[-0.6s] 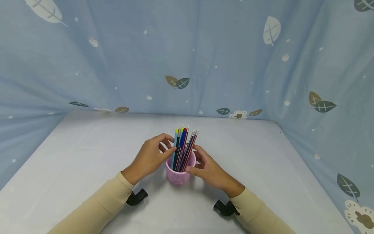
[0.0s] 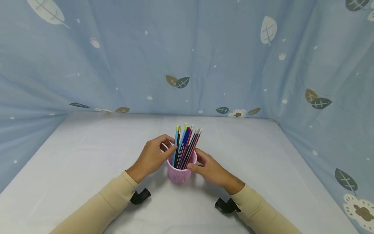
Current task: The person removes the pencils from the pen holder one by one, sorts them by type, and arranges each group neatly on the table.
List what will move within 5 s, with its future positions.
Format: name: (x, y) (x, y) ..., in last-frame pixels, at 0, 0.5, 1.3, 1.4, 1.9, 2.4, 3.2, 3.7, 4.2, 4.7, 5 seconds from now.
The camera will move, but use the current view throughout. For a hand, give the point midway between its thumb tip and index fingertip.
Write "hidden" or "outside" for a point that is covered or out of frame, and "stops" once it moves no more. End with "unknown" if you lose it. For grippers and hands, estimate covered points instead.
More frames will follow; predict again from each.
light blue pencil with yellow eraser: (175, 147) (175, 146) (172, 142) (172, 141) (169, 139) (168, 137) (163, 133) (159, 131) stops
left hand: (175, 146) (174, 146) (171, 140) (171, 139) (169, 135) (167, 132) (160, 127) (156, 125) stops

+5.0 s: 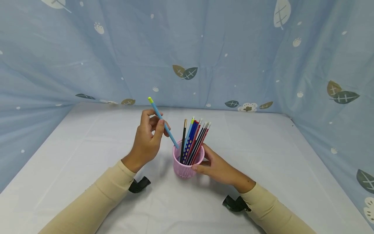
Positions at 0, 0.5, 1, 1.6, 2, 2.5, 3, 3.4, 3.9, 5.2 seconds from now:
light blue pencil with yellow eraser: (164, 124) (160, 122) (153, 118) (157, 121) (157, 122) (158, 123) (163, 134) (163, 139) (162, 143) (161, 144)
left hand: (160, 118) (155, 116) (148, 112) (152, 114) (153, 114) (154, 114) (162, 122) (162, 129) (161, 135) (160, 139)

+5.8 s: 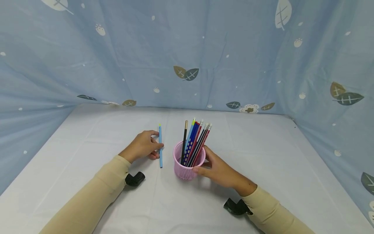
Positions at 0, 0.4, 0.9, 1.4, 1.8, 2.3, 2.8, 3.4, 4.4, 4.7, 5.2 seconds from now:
left hand: (159, 140) (159, 140) (161, 136) (176, 131) (182, 132) (184, 137) (184, 140) (184, 140) (183, 140) stops

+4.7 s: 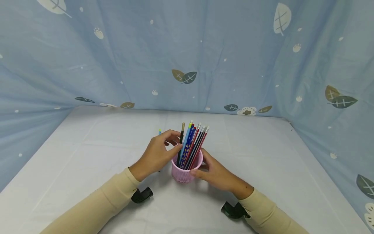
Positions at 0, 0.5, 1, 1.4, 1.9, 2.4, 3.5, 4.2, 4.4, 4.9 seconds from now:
black pencil with gold end: (181, 145) (179, 143) (178, 141) (175, 138) (169, 133) (166, 132) (160, 128) (160, 132) (159, 133) (159, 136)
left hand: (181, 142) (180, 139) (177, 136) (175, 131) (167, 124) (161, 120) (155, 115) (158, 120) (158, 121) (158, 124)

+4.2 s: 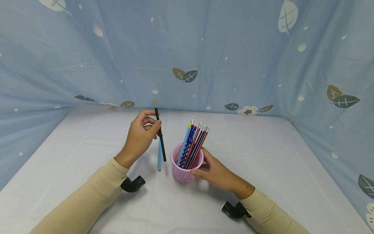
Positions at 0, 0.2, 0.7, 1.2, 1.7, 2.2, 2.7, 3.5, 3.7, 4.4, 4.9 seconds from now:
black pencil with gold end: (160, 131) (159, 132) (159, 135) (158, 137) (157, 139) (157, 141) (156, 142) (156, 144) stops
left hand: (158, 118) (158, 120) (158, 122) (157, 124) (155, 125) (155, 127) (154, 129) (154, 132) stops

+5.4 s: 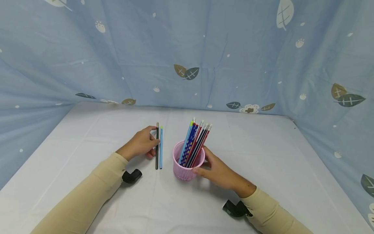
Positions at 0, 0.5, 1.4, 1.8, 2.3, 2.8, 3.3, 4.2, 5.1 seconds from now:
left hand: (156, 134) (156, 135) (157, 135) (157, 136) (157, 136) (157, 136) (162, 130) (186, 141) (185, 143)

